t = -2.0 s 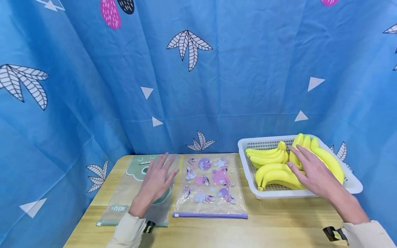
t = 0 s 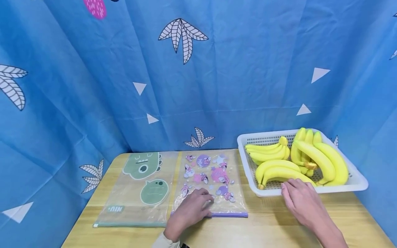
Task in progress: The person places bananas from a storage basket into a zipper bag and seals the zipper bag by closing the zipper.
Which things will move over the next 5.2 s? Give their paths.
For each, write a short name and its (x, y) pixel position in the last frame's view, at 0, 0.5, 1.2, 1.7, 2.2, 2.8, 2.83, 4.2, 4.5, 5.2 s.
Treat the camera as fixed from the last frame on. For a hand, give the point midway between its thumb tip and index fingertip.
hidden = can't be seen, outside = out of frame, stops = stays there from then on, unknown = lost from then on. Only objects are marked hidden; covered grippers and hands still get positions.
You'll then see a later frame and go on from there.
clear zipper bag with purple zip and cartoon print: (210, 182) (208, 182) (205, 168) (201, 162) (181, 146) (192, 149) (193, 151) (197, 161) (200, 160) (201, 157)
left hand: (211, 209) (208, 209) (193, 178) (179, 158) (156, 137) (175, 138) (177, 138) (175, 139) (183, 141) (186, 138)
right hand: (281, 191) (282, 191) (281, 190) (280, 188) (280, 187) (254, 175) (249, 175) (230, 171) (225, 170) (248, 161)

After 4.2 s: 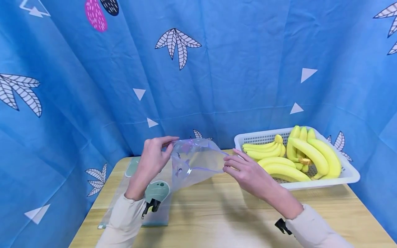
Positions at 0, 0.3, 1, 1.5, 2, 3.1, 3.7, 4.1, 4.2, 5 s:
large yellow banana bunch: (283, 170) (283, 170) (283, 170) (283, 170) (272, 167) (277, 153) (286, 151) (282, 154) (281, 155) (270, 157)
left hand: (173, 141) (181, 142) (183, 140) (186, 140) (185, 140) (183, 141) (183, 142) (185, 143) stops
right hand: (226, 169) (221, 169) (242, 159) (269, 165) (272, 168) (283, 150) (295, 143) (291, 140) (290, 142) (289, 138)

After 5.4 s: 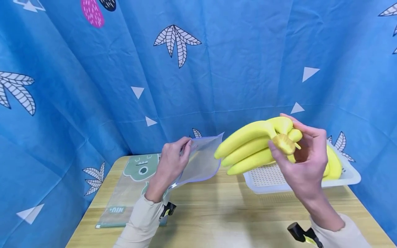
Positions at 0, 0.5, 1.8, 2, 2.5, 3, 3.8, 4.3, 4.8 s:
clear zipper bag with purple zip and cartoon print: (200, 160) (190, 171) (194, 162) (191, 165) (185, 172) (184, 170) (179, 172) (184, 172) (190, 173)
large yellow banana bunch: (256, 145) (223, 154) (202, 165) (199, 168) (192, 175) (186, 175) (179, 180) (185, 179) (187, 177)
left hand: (189, 143) (191, 144) (185, 141) (185, 141) (185, 143) (182, 143) (175, 144) (179, 144) (180, 146)
right hand: (281, 134) (241, 150) (204, 171) (200, 170) (195, 175) (192, 172) (182, 175) (194, 178) (227, 163)

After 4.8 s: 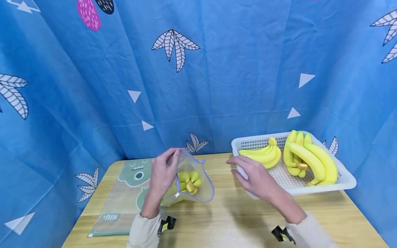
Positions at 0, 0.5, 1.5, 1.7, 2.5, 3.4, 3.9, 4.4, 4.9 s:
clear zipper bag with purple zip and cartoon print: (189, 178) (190, 183) (191, 184) (191, 184) (192, 185) (191, 186) (190, 181) (192, 187) (190, 186)
small yellow banana bunch: (263, 155) (263, 155) (260, 159) (260, 158) (261, 154) (243, 174) (216, 194) (199, 187) (194, 184)
left hand: (178, 151) (182, 155) (185, 156) (185, 157) (184, 160) (182, 160) (184, 161) (185, 160) (184, 157)
right hand: (227, 168) (257, 147) (271, 144) (271, 144) (275, 133) (257, 158) (233, 183) (211, 178) (198, 176)

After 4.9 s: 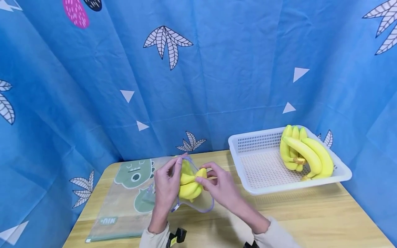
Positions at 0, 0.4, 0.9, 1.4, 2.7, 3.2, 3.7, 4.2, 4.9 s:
clear zipper bag with purple zip and cartoon print: (188, 186) (188, 187) (189, 185) (189, 179) (188, 178) (188, 181) (188, 181) (189, 177) (189, 176)
small yellow banana bunch: (191, 185) (196, 183) (193, 185) (189, 184) (201, 194) (186, 194) (187, 194) (186, 183) (181, 184)
left hand: (181, 157) (181, 157) (183, 159) (182, 157) (202, 176) (207, 198) (195, 201) (179, 194) (175, 194)
right hand: (196, 175) (210, 170) (198, 172) (190, 180) (215, 178) (217, 184) (215, 184) (220, 196) (223, 197)

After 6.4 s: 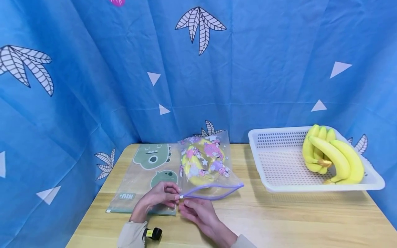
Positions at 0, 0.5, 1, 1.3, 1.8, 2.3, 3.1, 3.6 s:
right hand: (181, 203) (177, 198) (178, 197) (178, 198) (179, 199) (182, 200) (185, 199) (195, 197)

